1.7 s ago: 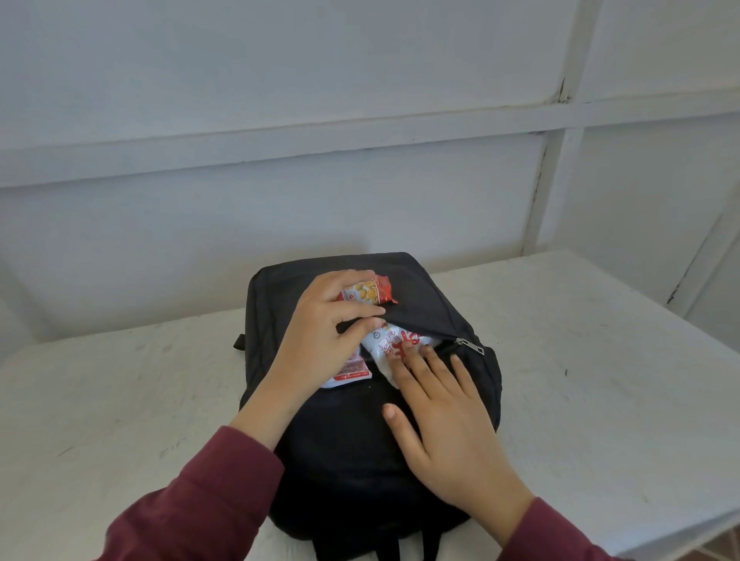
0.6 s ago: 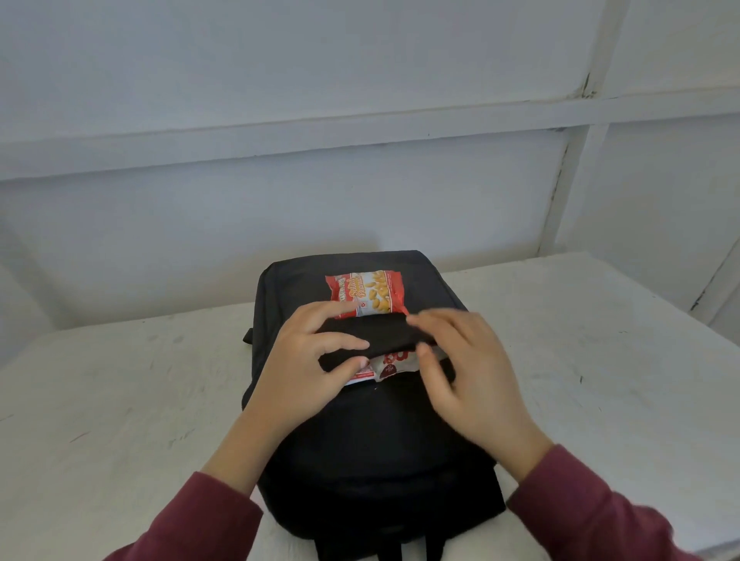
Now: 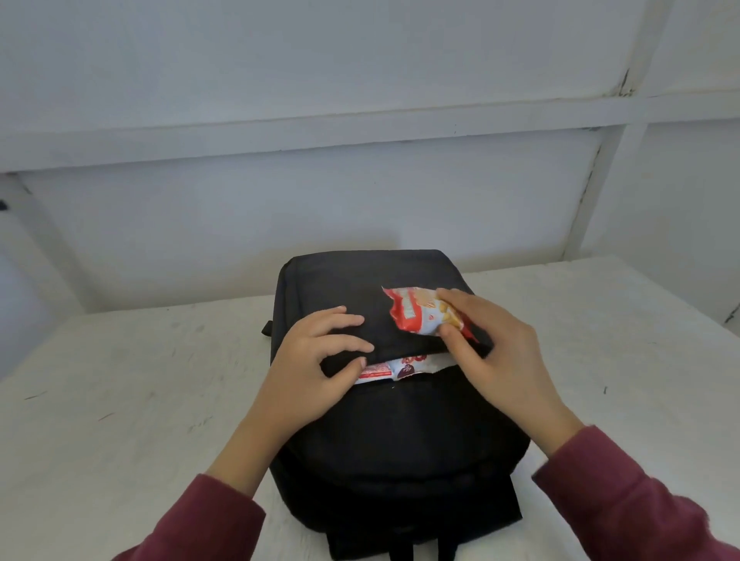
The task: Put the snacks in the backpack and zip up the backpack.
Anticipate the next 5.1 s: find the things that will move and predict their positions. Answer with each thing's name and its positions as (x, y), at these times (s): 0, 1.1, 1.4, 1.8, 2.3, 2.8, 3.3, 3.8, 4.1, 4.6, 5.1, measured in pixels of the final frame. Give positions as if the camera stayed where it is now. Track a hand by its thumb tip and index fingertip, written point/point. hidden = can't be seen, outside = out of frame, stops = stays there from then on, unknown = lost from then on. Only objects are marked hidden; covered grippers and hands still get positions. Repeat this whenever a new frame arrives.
red and yellow snack packet: (425, 311) (413, 362) (405, 355) (404, 350) (413, 363) stops
left hand: (367, 358)/(375, 342) (376, 324)/(382, 311) (380, 325)/(390, 309) (378, 332)/(392, 314) (381, 357)/(394, 345) (462, 378)/(472, 369) (514, 369)/(490, 367) (499, 355)/(485, 365) (497, 357)/(490, 375) (441, 381)/(426, 405) (403, 387)/(397, 412)
right hand: (437, 324)/(438, 287) (409, 412)/(414, 366) (385, 419)/(386, 382) (388, 414)/(372, 358) (450, 396)/(438, 359) (508, 370)/(502, 367) (507, 362)/(500, 362) (512, 363)/(496, 340) (493, 371)/(489, 337) (483, 364)/(479, 350) (446, 364)/(437, 351)

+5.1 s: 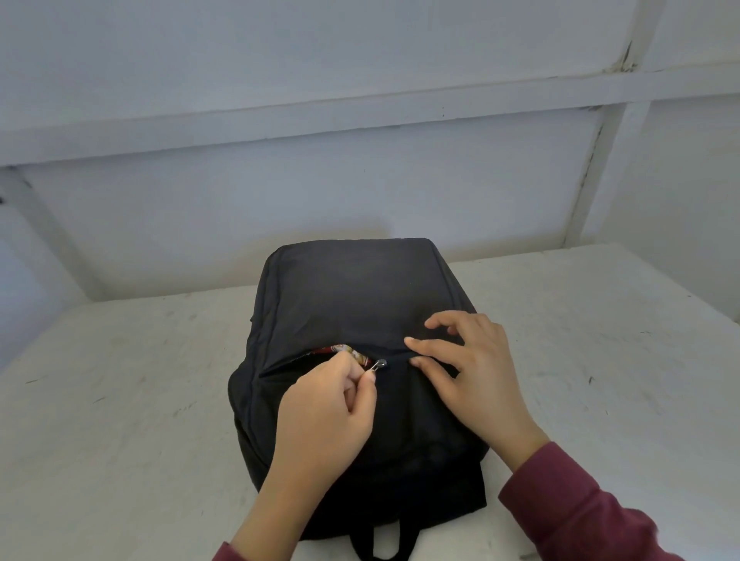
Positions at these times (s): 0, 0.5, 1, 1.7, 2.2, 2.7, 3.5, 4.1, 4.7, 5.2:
black backpack: (361, 376) (363, 374) (364, 377) (366, 377) (359, 375) (344, 390) (342, 398) (329, 411) (331, 397) (334, 388)
left hand: (369, 374)/(358, 398) (248, 378)/(241, 404) (340, 360)/(347, 315) (353, 373)/(353, 327) (326, 391)/(340, 353) outside/(370, 556) (392, 541)/(382, 546) (293, 548)/outside (201, 431)/(199, 440) (215, 371)/(211, 383)
right hand: (415, 352)/(408, 339) (421, 351)/(414, 340) (478, 325)/(479, 299) (513, 378)/(509, 392) (500, 457)/(498, 482) outside (419, 516)/(421, 483) (383, 514)/(373, 485) (380, 520)/(373, 497) (384, 530)/(375, 501)

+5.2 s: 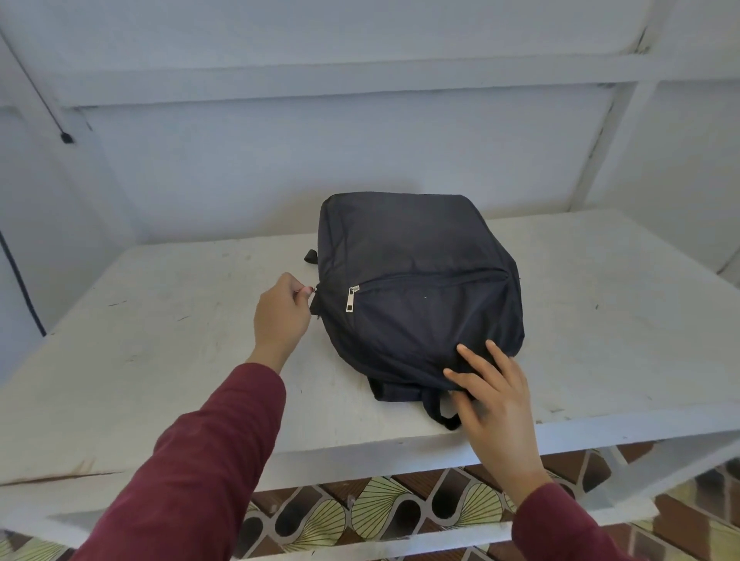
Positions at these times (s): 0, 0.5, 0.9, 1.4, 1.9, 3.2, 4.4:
black backpack: (416, 289) (418, 291) (419, 294) (422, 282) (422, 211) (392, 141) (389, 148)
left hand: (303, 286)/(300, 295) (358, 330)/(350, 288) (401, 408)/(409, 343) (395, 363)/(418, 327) (378, 233)/(406, 192) (353, 120)/(324, 72) (343, 202)/(314, 204)
right hand: (457, 387)/(444, 374) (449, 404)/(446, 360) (488, 388)/(488, 329) (481, 367)/(462, 315) (500, 219)/(478, 193) (427, 125)/(442, 86) (428, 198)/(452, 159)

